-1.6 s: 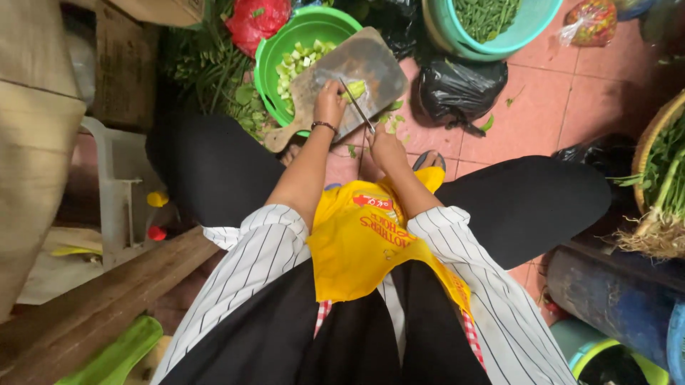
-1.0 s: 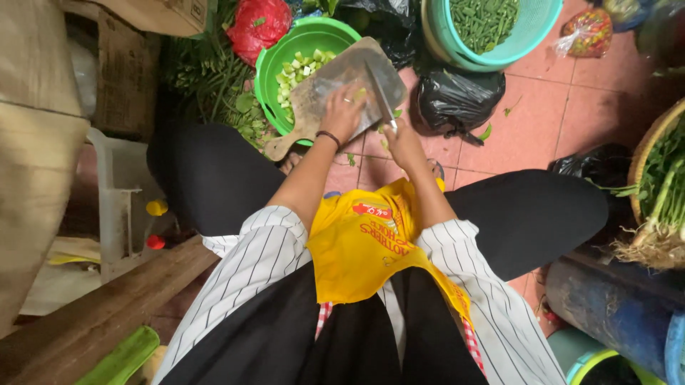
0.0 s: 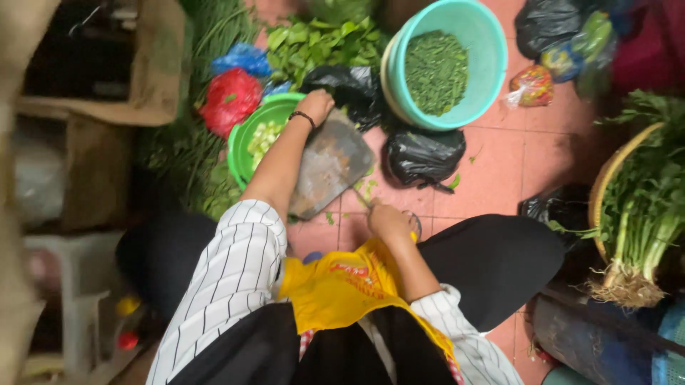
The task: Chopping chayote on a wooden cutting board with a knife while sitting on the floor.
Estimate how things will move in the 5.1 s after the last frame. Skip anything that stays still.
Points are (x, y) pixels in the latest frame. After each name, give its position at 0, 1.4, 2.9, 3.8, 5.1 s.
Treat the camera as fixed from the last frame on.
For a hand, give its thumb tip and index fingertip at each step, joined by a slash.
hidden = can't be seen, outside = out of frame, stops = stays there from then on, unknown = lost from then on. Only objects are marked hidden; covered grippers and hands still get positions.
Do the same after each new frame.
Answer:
kitchen knife: (362, 197) (374, 190) (395, 188) (352, 182) (353, 184)
curved chayote wedge: hidden (334, 105) (344, 173) (347, 174) (342, 167)
left hand: (332, 103)/(328, 103) (322, 99)/(328, 95) (341, 169)/(336, 157) (344, 172)/(335, 163) (340, 163)/(348, 163)
right hand: (372, 210)/(379, 208) (368, 205)/(374, 201) (386, 202)/(384, 208) (361, 208)/(367, 207) (365, 205)/(369, 198)

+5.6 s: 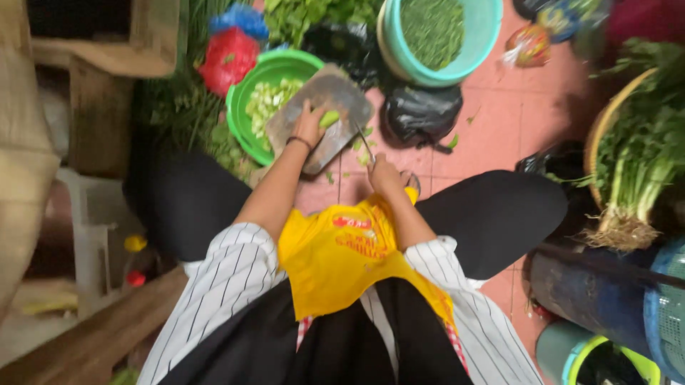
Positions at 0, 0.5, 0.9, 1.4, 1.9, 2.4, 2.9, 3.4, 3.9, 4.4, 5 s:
kitchen knife: (364, 142) (351, 138) (354, 141) (348, 138) (350, 139) (345, 140) (347, 145) (342, 147) (345, 149) (348, 146) (344, 154)
curved chayote wedge: (329, 119) (337, 126) (340, 123) (335, 123) (336, 121) (336, 125) (338, 128) (339, 130) (341, 127) stops
left hand: (324, 132)/(328, 110) (333, 138)/(336, 117) (336, 133)/(340, 111) (334, 133)/(332, 113) (335, 131)/(330, 114) (335, 134)/(328, 118) (337, 137)/(329, 124) (337, 142)/(326, 129) (337, 140)/(328, 128) (334, 146)/(323, 129) (328, 142)/(324, 135)
right hand: (368, 164)/(378, 162) (359, 163)/(368, 161) (359, 160)/(366, 157) (354, 160)/(362, 159) (354, 157)/(362, 154) (353, 162)/(363, 161) (353, 164)/(362, 161) (353, 173)/(361, 169) (353, 166)/(361, 161) (357, 169)/(365, 167) (354, 174)/(362, 169)

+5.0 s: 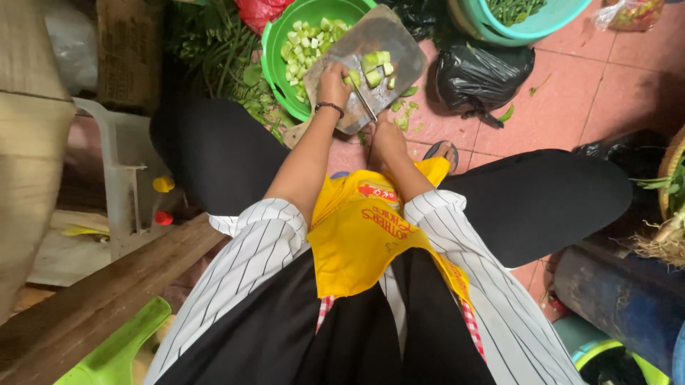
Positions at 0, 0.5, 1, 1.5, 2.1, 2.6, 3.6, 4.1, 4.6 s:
kitchen knife: (363, 102) (404, 83) (416, 80) (416, 71) (427, 84) (408, 100) (402, 109) stops
curved chayote wedge: (368, 71) (370, 73) (321, 39) hidden hidden hidden hidden hidden hidden
left hand: (347, 86)/(344, 77) (378, 87)/(386, 74) (335, 48)/(339, 40) (382, 46)/(388, 39) outside (367, 1)/(365, 2) (379, 105)/(388, 81) (375, 106)/(385, 83) (371, 105)/(381, 79)
right hand: (371, 125)/(380, 122) (400, 105)/(409, 102) (418, 109)/(429, 111) (420, 100)/(433, 101) (440, 119)/(449, 123) (421, 136)/(433, 134) (405, 141)/(419, 136) (402, 137)/(411, 128) (400, 131)/(411, 128)

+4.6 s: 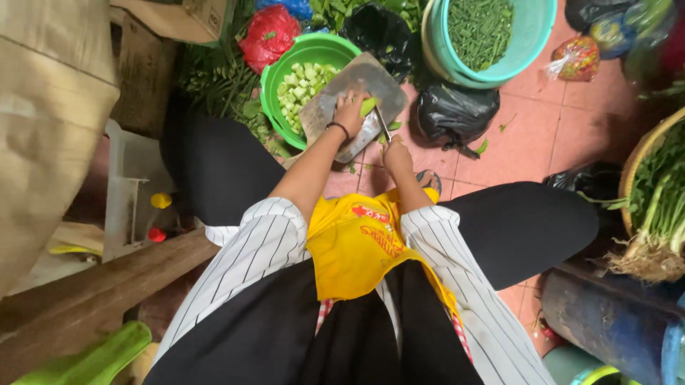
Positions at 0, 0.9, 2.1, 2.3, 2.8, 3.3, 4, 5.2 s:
kitchen knife: (382, 122) (386, 125) (379, 134) (376, 134) (373, 136) (373, 135) (368, 134) (369, 120)
wooden cutting board: (354, 107) (358, 110) (373, 123) (376, 126) (377, 128) (380, 128) (367, 112) (346, 107)
pale green chayote half: (366, 106) (356, 118) (369, 129) (370, 133) (369, 136) (371, 135) (360, 121) (342, 104)
pale green chayote half: (370, 107) (363, 117) (373, 128) (377, 127) (373, 129) (373, 126) (361, 113) (354, 84)
left hand: (359, 119)/(369, 97) (343, 108)/(327, 84) (371, 131)/(344, 93) (372, 134)/(343, 99) (370, 138)/(345, 107) (370, 137)/(347, 106) (359, 126)/(334, 93) (337, 111)/(337, 103)
right hand: (382, 143)/(392, 143) (380, 152)/(388, 152) (377, 160)/(385, 159) (376, 162)/(385, 162) (374, 163)/(382, 163) (375, 162)/(384, 160) (374, 163)/(382, 158) (374, 143)/(386, 142)

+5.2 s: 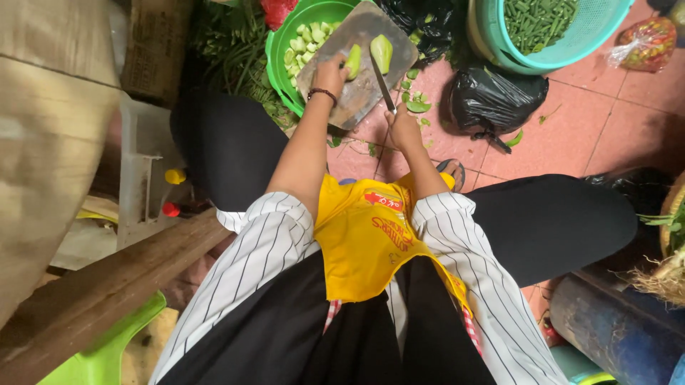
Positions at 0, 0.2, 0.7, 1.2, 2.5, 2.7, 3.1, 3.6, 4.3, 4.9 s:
kitchen knife: (382, 84) (378, 87) (378, 87) (374, 91) (367, 83) (364, 77) (384, 66) (382, 77) (375, 82) (373, 82)
wooden cutting board: (359, 66) (359, 66) (354, 60) (356, 56) (371, 57) (367, 60) stops
left hand: (346, 71)/(347, 61) (347, 70)/(345, 51) (338, 63)/(315, 27) (344, 65)/(353, 49) (356, 74)/(324, 41) (357, 73)/(323, 42) (344, 69)/(351, 35) (360, 74)/(355, 48) (355, 79)/(359, 57) (354, 74)/(353, 58)
right hand: (386, 111)/(399, 110) (383, 115)/(396, 113) (383, 116)/(396, 113) (384, 118)/(396, 113) (372, 106)/(385, 102) (374, 104)/(384, 101) (386, 99)/(400, 92) (387, 105)/(400, 104) (383, 110)/(394, 107) (381, 109)/(394, 106)

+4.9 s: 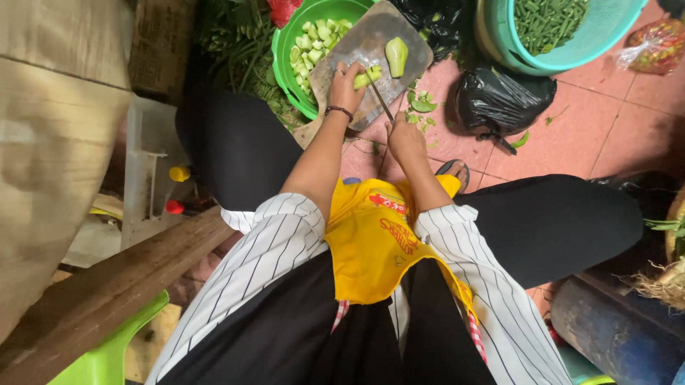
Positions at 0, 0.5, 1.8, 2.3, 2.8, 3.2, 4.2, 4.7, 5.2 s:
kitchen knife: (380, 97) (375, 89) (373, 94) (375, 97) (377, 102) (380, 106) (380, 98) (380, 112) (399, 101)
wooden cutting board: (371, 66) (371, 66) (371, 66) (371, 66) (371, 66) (371, 66) (385, 70) (385, 78) (372, 84)
pale green chayote half: (367, 77) (367, 69) (368, 69) (375, 75) (374, 78) (374, 81) (380, 84) (379, 90) (378, 93)
left hand: (362, 89)/(362, 73) (359, 81)/(358, 66) (359, 82)/(356, 72) (362, 90)/(359, 78) (365, 92)/(359, 82) (354, 85)/(343, 70) (371, 96)/(335, 62) (367, 100)/(334, 63) (382, 106)/(387, 94)
right hand: (387, 123)/(399, 122) (383, 117)/(394, 116) (381, 122)/(395, 121) (385, 124)/(396, 124) (391, 128)/(401, 126) (393, 131)/(403, 129) (395, 124)/(404, 123) (387, 137)/(395, 141) (402, 126)/(418, 125)

